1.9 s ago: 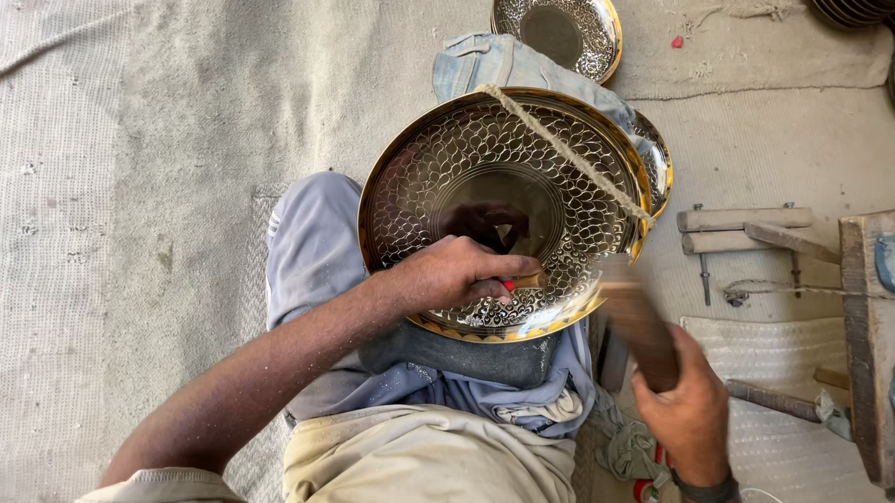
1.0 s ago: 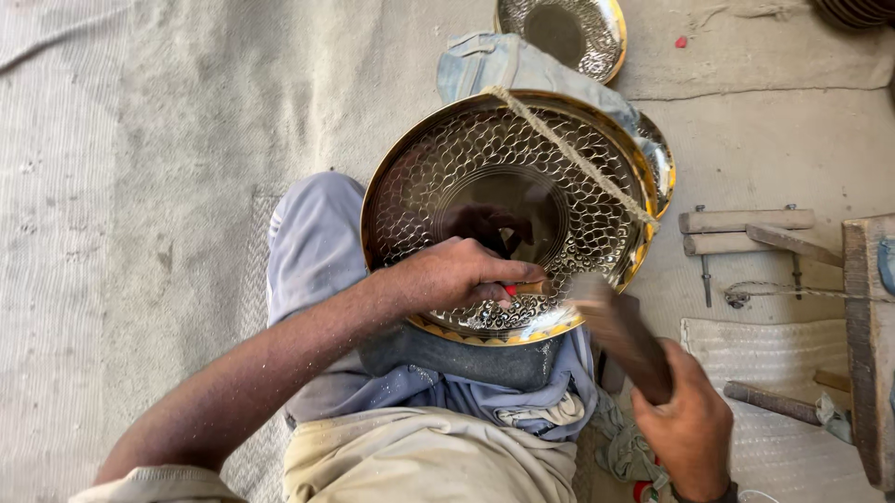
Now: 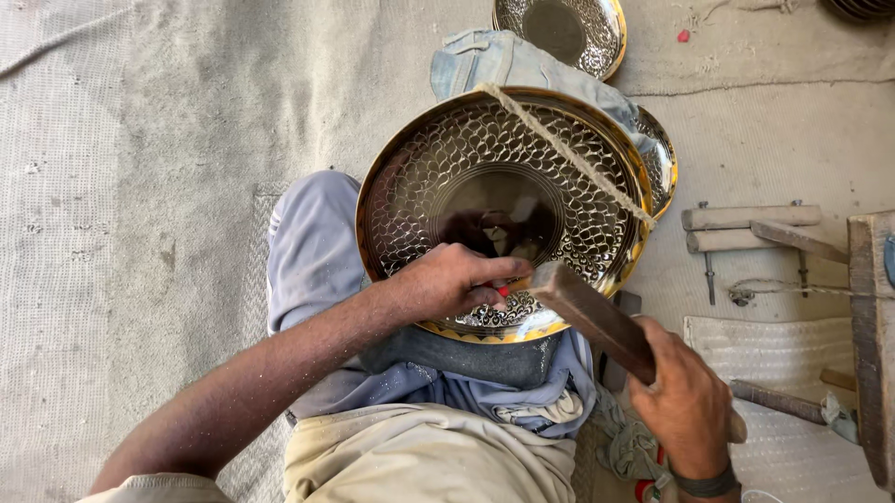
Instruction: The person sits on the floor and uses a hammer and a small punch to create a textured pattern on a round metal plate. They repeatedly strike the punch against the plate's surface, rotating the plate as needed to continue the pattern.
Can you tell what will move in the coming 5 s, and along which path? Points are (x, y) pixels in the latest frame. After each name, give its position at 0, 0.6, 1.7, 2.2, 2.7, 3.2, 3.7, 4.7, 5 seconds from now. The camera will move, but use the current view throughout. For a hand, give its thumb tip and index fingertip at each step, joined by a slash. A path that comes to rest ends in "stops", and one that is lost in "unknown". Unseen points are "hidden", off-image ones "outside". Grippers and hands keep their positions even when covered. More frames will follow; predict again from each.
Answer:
wooden bar mallet: (615, 335) (624, 333) (658, 357) (591, 361) (648, 369) (622, 358) (580, 367) (540, 305) (536, 276)
small punch with red band: (515, 286) (519, 289) (518, 287) (520, 310) (519, 311) (518, 315) (515, 315) (419, 307) (424, 305)
left hand: (501, 303)/(532, 267) (499, 308)/(535, 272) (504, 309)/(538, 278) (505, 327)/(545, 298) (506, 325)/(547, 300) (505, 328)/(544, 306) (501, 332)/(541, 311) (432, 308)/(412, 287) (438, 308)/(423, 287)
right hand: (629, 374)/(644, 325) (633, 372)/(661, 323) (609, 393)/(639, 367) (606, 402)/(628, 364) (608, 393)/(642, 366) (603, 396)/(631, 360) (592, 417)/(618, 378) (571, 356)/(576, 284) (558, 307)/(527, 223)

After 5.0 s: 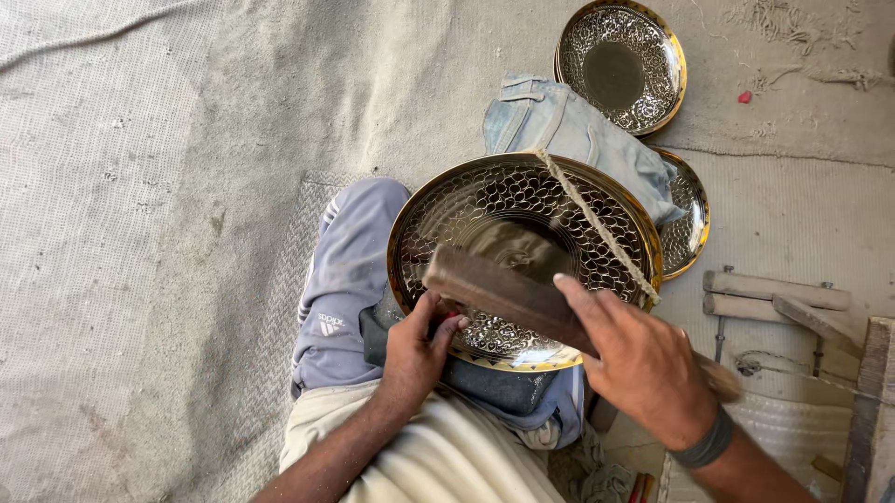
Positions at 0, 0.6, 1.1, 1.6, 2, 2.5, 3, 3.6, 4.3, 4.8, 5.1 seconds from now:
wooden bar mallet: (559, 316) (574, 311) (573, 311) (544, 271) (552, 266) (565, 311) (539, 290) (566, 316) (552, 281) (547, 289) (564, 317)
small punch with red band: (447, 314) (449, 316) (451, 312) (450, 303) stops
left hand: (459, 320)/(449, 298) (462, 321)/(451, 294) (462, 323)/(452, 299) (462, 321)/(447, 290) (459, 321)/(447, 291) (460, 321)/(451, 292) (458, 321)/(449, 291) (458, 319)/(451, 287) (461, 315)/(453, 280) stops
right hand: (573, 348)/(561, 265) (614, 321)/(569, 272) (617, 338)/(578, 274) (587, 332)/(584, 261) (583, 325)/(591, 250) (609, 342)/(577, 274) (591, 341)/(579, 267) (600, 346)/(577, 281) (591, 348)/(600, 273) (578, 352)/(589, 278) (590, 358)/(580, 283)

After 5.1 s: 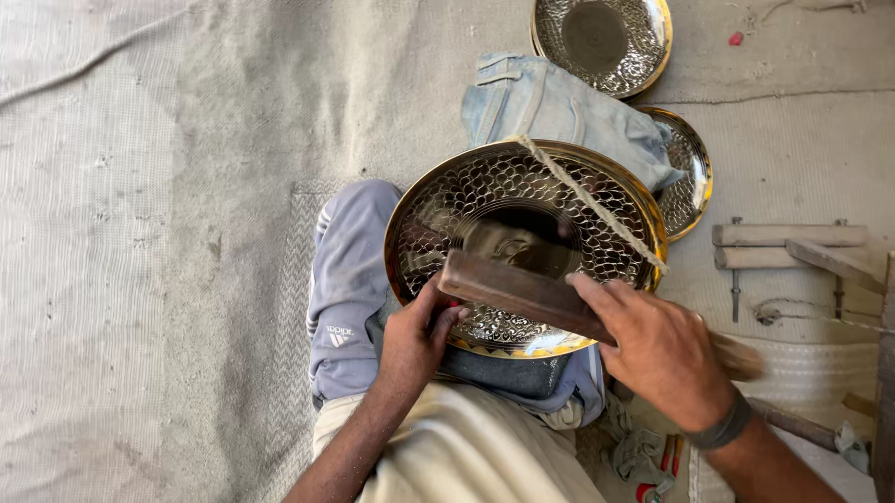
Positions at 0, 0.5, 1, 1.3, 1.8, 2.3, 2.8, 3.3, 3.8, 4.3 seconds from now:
wooden bar mallet: (566, 303) (582, 257) (629, 289) (572, 304) (563, 322) (574, 329) (564, 323) (568, 317) (590, 321) (579, 323)
small punch with red band: (453, 300) (451, 290) (474, 291) (473, 290) (471, 293) (471, 289) (477, 289) stops
left hand: (462, 311)/(449, 271) (461, 310)/(449, 277) (470, 310)/(478, 270) (471, 307)/(477, 269) (472, 305)/(480, 267) (469, 304)/(477, 267) (470, 305)/(483, 271) (476, 309)/(488, 271) stops
right hand: (598, 342)/(579, 267) (593, 316)/(613, 249) (605, 346)/(637, 289) (597, 360)/(619, 294) (592, 371)/(596, 304) (597, 369)/(602, 307) (589, 370)/(605, 311) (586, 386)/(612, 320) stops

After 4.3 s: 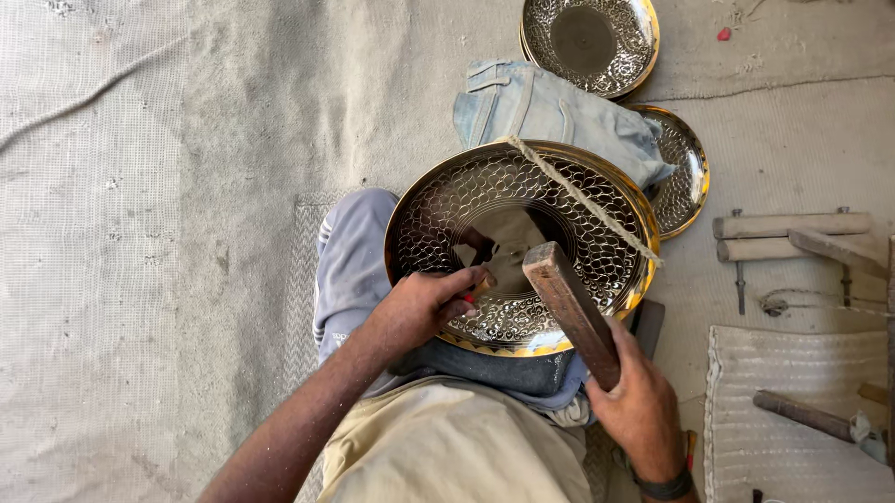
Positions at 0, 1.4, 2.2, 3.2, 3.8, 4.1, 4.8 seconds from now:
wooden bar mallet: (576, 316) (568, 319) (685, 258) (677, 355) (647, 375) (616, 375) (622, 372)
small punch with red band: (475, 291) (471, 290) (461, 292) (512, 333) (536, 344) stops
large patterned metal plate: (522, 249) (522, 249) (516, 247) (511, 263) stops
left hand: (473, 312)/(483, 275) (468, 308)/(483, 268) (466, 311)/(462, 275) (512, 354)/(528, 316) (524, 364)/(556, 328) (525, 364)/(556, 332) (520, 358)/(555, 337)
right hand: (589, 372)/(614, 311) (587, 377)/(607, 315) (609, 305)/(666, 277) (607, 393)/(647, 377) (634, 412)/(667, 376) (633, 426)/(658, 387) (622, 420)/(649, 384)

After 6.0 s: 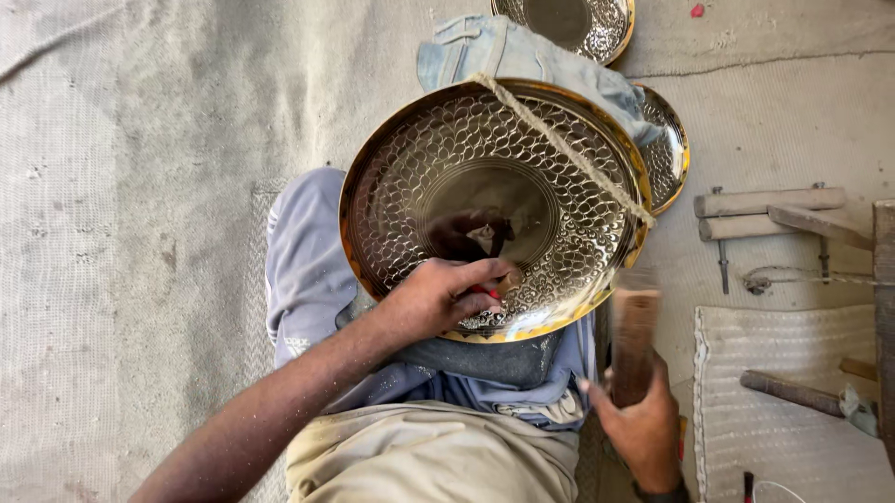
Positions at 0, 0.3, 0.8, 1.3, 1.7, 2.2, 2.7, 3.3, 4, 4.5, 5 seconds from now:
wooden bar mallet: (632, 342) (615, 323) (667, 319) (620, 334) (650, 329) (620, 342) (669, 346) (632, 289) (631, 302) (611, 271) (674, 247)
small punch with red band: (499, 288) (512, 299) (515, 299) (516, 301) (515, 304) (513, 311) (453, 273) (467, 285) (468, 283) (473, 275) (475, 280)
left hand: (495, 311)/(512, 269) (494, 318)/(525, 281) (500, 317)/(528, 279) (503, 321)/(529, 283) (502, 322)/(530, 283) (500, 333)/(532, 295) (474, 282)/(457, 248) (480, 297)/(471, 263) (478, 294)/(473, 257) (478, 298)/(475, 262) (486, 298)/(483, 262)
right hand: (589, 386)/(634, 354) (621, 368)/(650, 315) (639, 365)/(667, 319) (638, 382)/(660, 325) (628, 382)/(655, 332) (624, 386)/(646, 349) (597, 389)/(645, 361) (673, 328)/(631, 256) (678, 334)/(637, 258) (681, 345)/(680, 244) (640, 331)/(667, 275)

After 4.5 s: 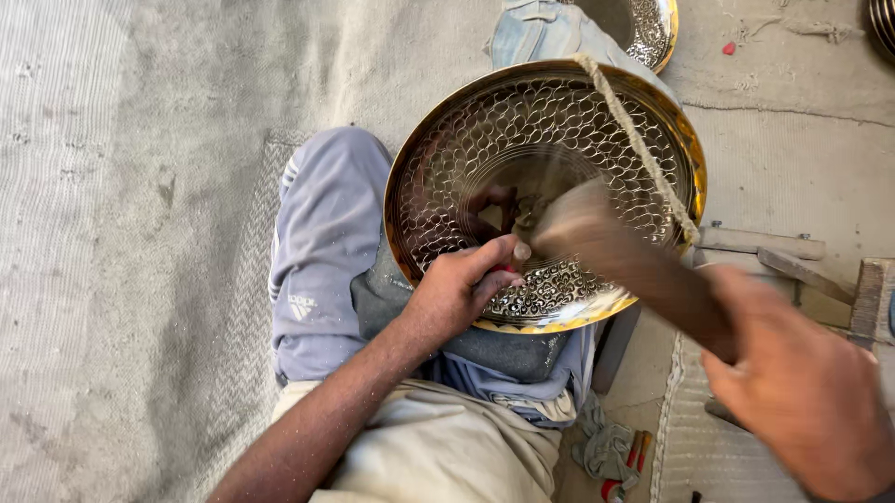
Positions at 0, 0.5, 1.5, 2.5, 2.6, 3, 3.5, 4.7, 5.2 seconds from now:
wooden bar mallet: (650, 279) (716, 266) (646, 319) (713, 324) (636, 325) (670, 372) (635, 323) (807, 370) (624, 315)
small punch with red band: (515, 261) (517, 266) (536, 280) (546, 287) (546, 283) (577, 269) (573, 270) (573, 261) (567, 264)
left hand: (514, 284)/(520, 249) (524, 286)/(529, 249) (531, 300)/(549, 257) (534, 306)/(556, 265) (533, 306)/(556, 266) (561, 288)/(596, 252) (562, 291)/(598, 254) (558, 281)/(594, 250) (555, 286)/(586, 252)
right hand: (707, 358)/(727, 263) (667, 340)/(703, 291) (675, 376)/(691, 309) (684, 365)/(724, 319) (648, 397)/(681, 350) (609, 396)/(653, 369) (656, 376)/(685, 335) (677, 375)/(719, 359) (641, 377)/(675, 329)

